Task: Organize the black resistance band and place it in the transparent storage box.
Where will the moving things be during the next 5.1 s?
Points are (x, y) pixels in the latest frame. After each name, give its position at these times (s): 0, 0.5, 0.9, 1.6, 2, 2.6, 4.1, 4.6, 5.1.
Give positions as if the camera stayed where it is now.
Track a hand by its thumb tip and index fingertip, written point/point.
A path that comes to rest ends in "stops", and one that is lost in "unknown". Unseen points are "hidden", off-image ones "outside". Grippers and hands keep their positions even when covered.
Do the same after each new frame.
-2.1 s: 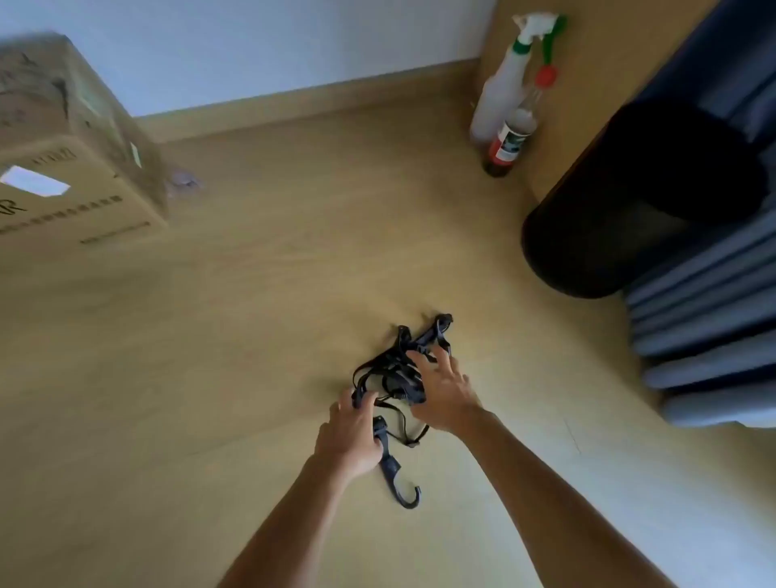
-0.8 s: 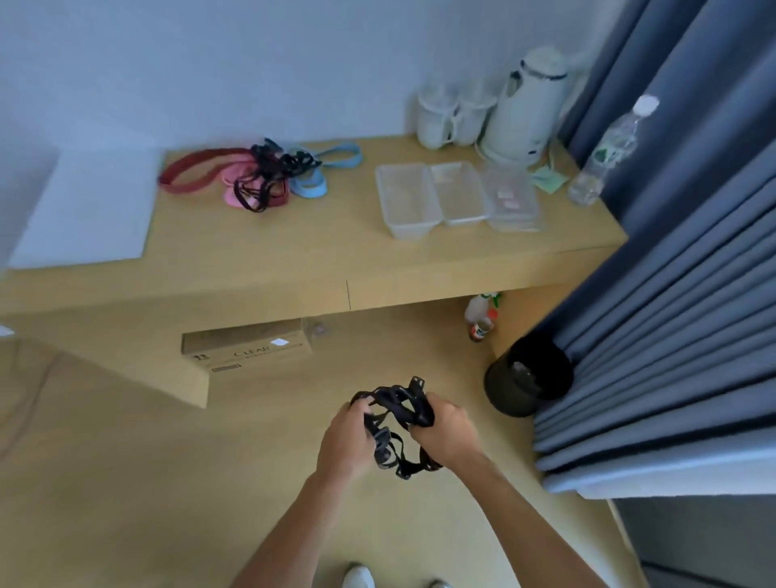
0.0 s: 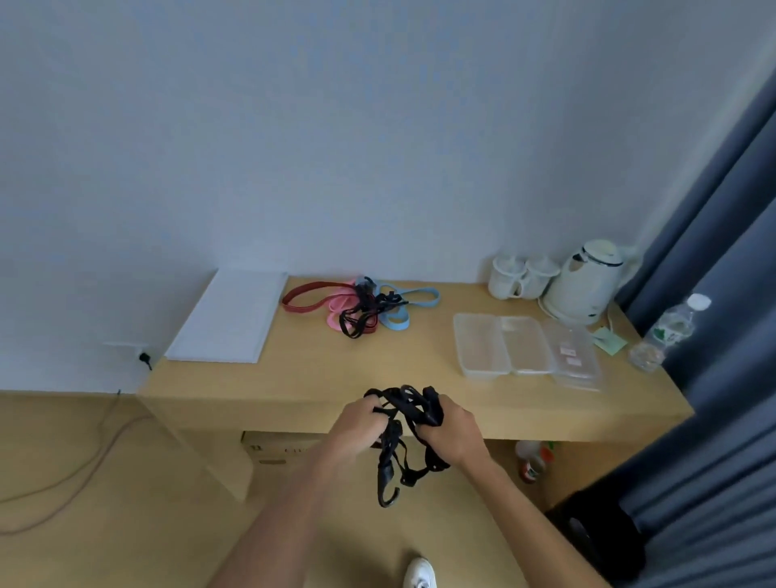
black resistance band with hooks: (406, 418) (401, 326) (389, 298) (396, 313) (388, 306) (387, 300) (469, 299) (464, 289) (473, 294)
red striped bungee cord: (315, 296) (315, 296) (315, 296) (315, 296) (315, 296) (315, 296) (315, 296) (315, 296) (357, 286)
light blue resistance band: (400, 306) (400, 306) (400, 306) (400, 306) (400, 306) (400, 306) (402, 294) (393, 285) (393, 285)
left hand: (379, 420)/(385, 420) (385, 326)/(382, 322) (365, 288)/(379, 290) (377, 292)/(377, 284) (380, 284)/(379, 281) (373, 290)/(378, 289) (398, 281)/(401, 286) (372, 284)/(373, 277) (345, 295)/(340, 283)
right hand: (419, 423)/(424, 409) (412, 328)/(416, 319) (398, 298)/(399, 295) (433, 313)/(434, 312) (384, 296)/(402, 279) (393, 299)/(396, 291) (470, 299)/(477, 285) (465, 286)/(476, 277) (369, 300)/(372, 291)

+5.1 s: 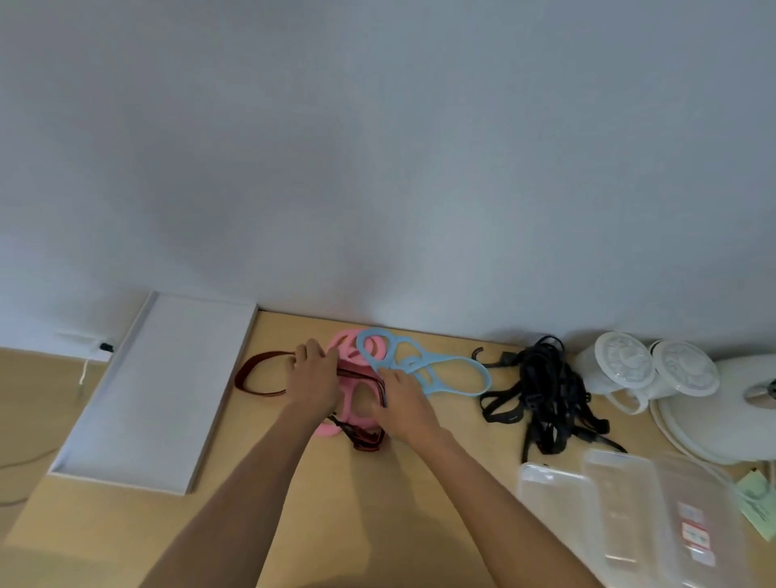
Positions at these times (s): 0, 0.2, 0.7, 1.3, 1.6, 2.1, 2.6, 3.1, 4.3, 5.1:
red striped bungee cord: (354, 378) (343, 382) (345, 434) (264, 395) (264, 395) (264, 395) (286, 453) (306, 439) (360, 465) (360, 465)
pink resistance band: (348, 382) (348, 382) (343, 381) (341, 373) (301, 355) (296, 351) (296, 352) (307, 351) (295, 350) (274, 326)
left hand: (337, 379)/(331, 350) (331, 377)/(327, 348) (350, 371)/(333, 354) (330, 364)/(316, 351) (255, 334)/(254, 325) (286, 337)/(271, 325) (266, 337)/(265, 318) (298, 365)/(302, 341) (291, 355)/(272, 341) (282, 337)/(254, 321)
right hand: (374, 399)/(381, 372) (368, 390)/(375, 377) (394, 407)/(400, 410) (386, 397)/(413, 353) (393, 392)/(407, 364) (335, 372)/(358, 347) (353, 442)/(340, 443) (314, 412)/(331, 398) (318, 367)/(341, 341) (335, 361)/(330, 356)

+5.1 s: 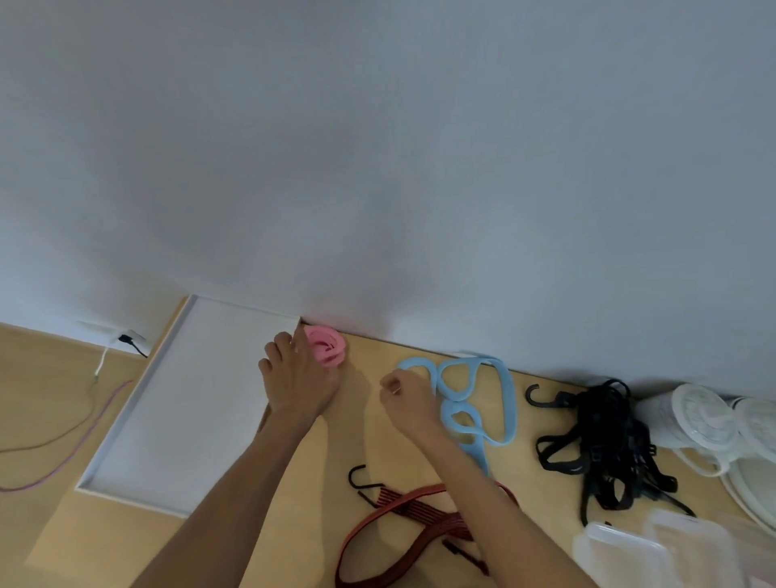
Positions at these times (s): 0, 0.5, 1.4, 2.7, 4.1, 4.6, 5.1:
red striped bungee cord: (418, 515) (418, 515) (418, 515) (418, 515) (418, 515) (415, 522) (426, 543)
pink resistance band: (324, 347) (315, 370) stops
light blue resistance band: (463, 402) (456, 403) (404, 389) (414, 386) (412, 398) stops
left hand: (331, 359)/(301, 339) (421, 427)/(434, 391) (381, 372)/(370, 379) (392, 355)/(393, 343) (386, 378)/(379, 392) (394, 460)/(387, 465) (420, 534)/(409, 489)
right hand: (388, 391)/(381, 384) (474, 437)/(459, 397) (407, 391)/(424, 357) (410, 409)/(409, 382) (431, 378)/(432, 362) (430, 513)/(436, 461) (456, 512)/(453, 501)

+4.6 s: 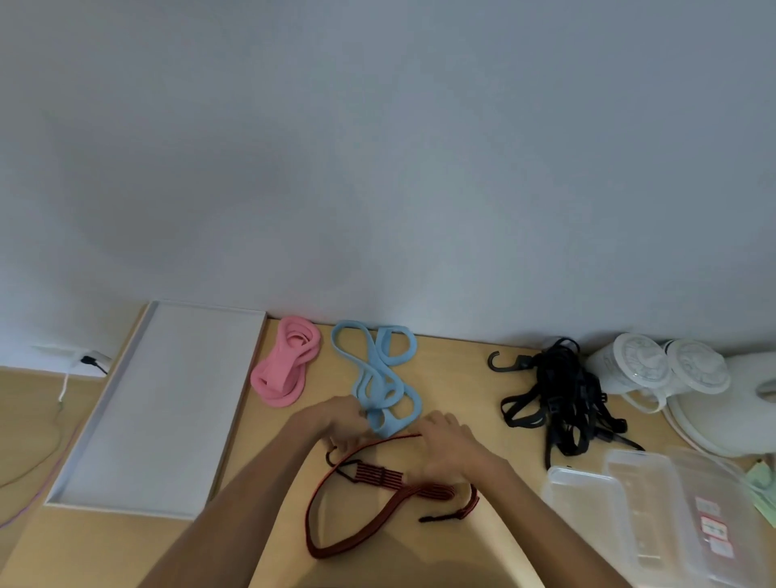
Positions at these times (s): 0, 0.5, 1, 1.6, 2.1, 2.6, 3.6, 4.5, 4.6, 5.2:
black resistance band with hooks: (566, 394) (566, 394) (566, 394) (566, 394) (566, 394) (566, 394) (577, 387) (569, 375) (580, 376) (616, 344)
red striped bungee cord: (388, 483) (398, 493) (456, 408) (469, 395) (448, 408) (461, 387) (470, 400) (486, 437) stops
left hand: (367, 433)/(362, 440) (396, 497)/(385, 460) (449, 450)/(456, 430) (444, 428)/(451, 420) (425, 427)/(426, 417) (462, 387)/(454, 397) (450, 382)/(435, 376) (542, 378)/(537, 362) (566, 372)/(560, 345) (596, 365)/(589, 309)
right hand: (405, 476)/(408, 431) (430, 474)/(427, 465) (475, 404)/(456, 386) (487, 400)/(487, 370) (452, 408)/(452, 410) (480, 361)/(502, 339) (545, 369)/(539, 358) (624, 367)/(626, 346) (634, 364)/(642, 345) (709, 320)/(731, 296)

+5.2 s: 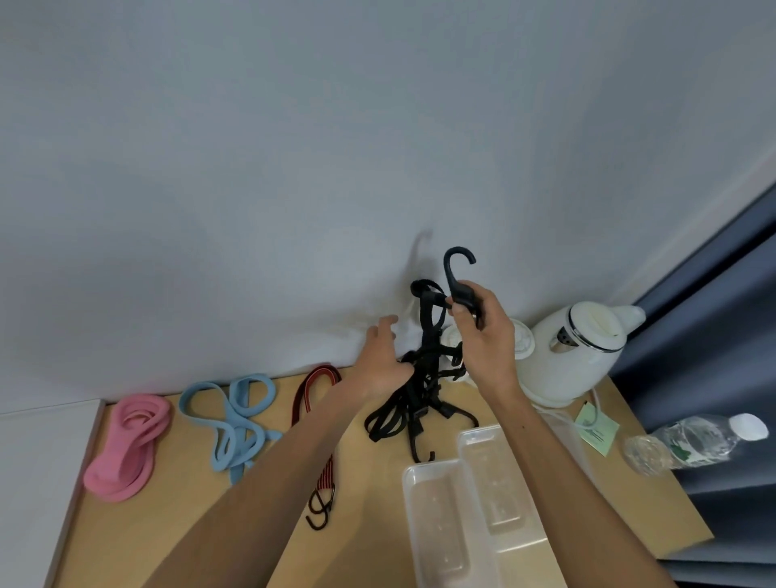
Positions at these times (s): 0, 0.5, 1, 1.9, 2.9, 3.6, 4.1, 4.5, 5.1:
black resistance band with hooks: (430, 339) (442, 322) (442, 319) (430, 334) (422, 346) (469, 304) (454, 348) (420, 346) (372, 429)
left hand: (408, 363)/(398, 316) (418, 325)/(431, 303) (422, 320)/(411, 340) (421, 332)/(417, 331) (404, 336)/(394, 346) (485, 388)/(479, 334) (436, 349)/(441, 336) (426, 337)/(427, 336) (382, 416)/(381, 423)
right hand: (455, 305)/(456, 283) (455, 280)/(459, 254) (455, 280)/(442, 262) (446, 328)/(449, 313) (426, 312)/(411, 326) (499, 231)/(479, 239) (497, 316)/(485, 327) (469, 396)/(458, 418) (478, 503)/(485, 491)

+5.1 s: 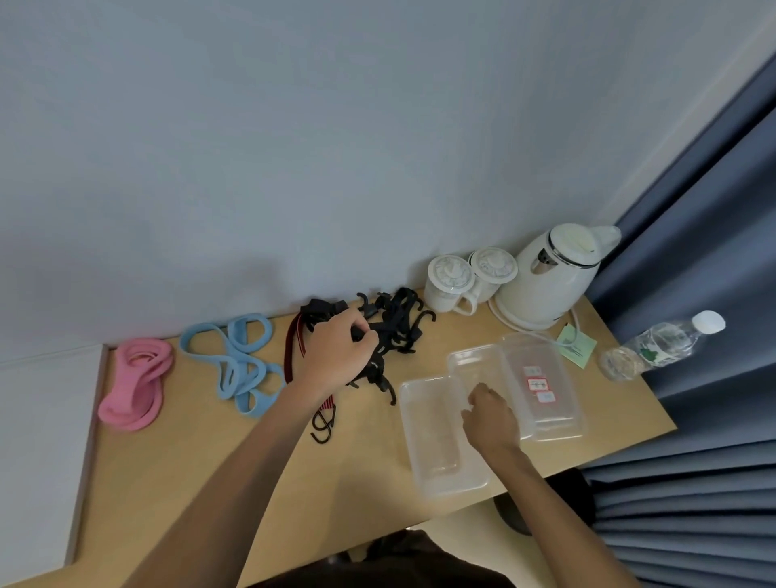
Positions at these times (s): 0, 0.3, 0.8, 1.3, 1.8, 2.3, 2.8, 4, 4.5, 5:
black resistance band with hooks: (364, 339) (359, 340) (313, 304) (213, 348) (229, 340) (222, 294) (200, 267) (185, 231) (191, 235) (197, 236)
transparent storage box: (441, 434) (446, 430) (420, 424) (282, 502) (176, 496) stops
left hand: (372, 328)/(371, 334) (370, 329)/(368, 334) (330, 287)/(330, 295) (221, 318)/(220, 328) (211, 339)/(232, 313) (189, 345)/(189, 346) (185, 287)/(174, 274) (147, 239)/(155, 248) (135, 242)/(170, 234) (195, 272)/(196, 207)
right hand: (466, 408)/(472, 399) (475, 398)/(480, 394) (424, 374)/(421, 369) (286, 438)/(280, 437) (226, 361)/(224, 308) (256, 280)/(248, 286) (215, 293)/(201, 245) (216, 225)/(203, 236) (219, 237)/(193, 210) (201, 230)/(191, 241)

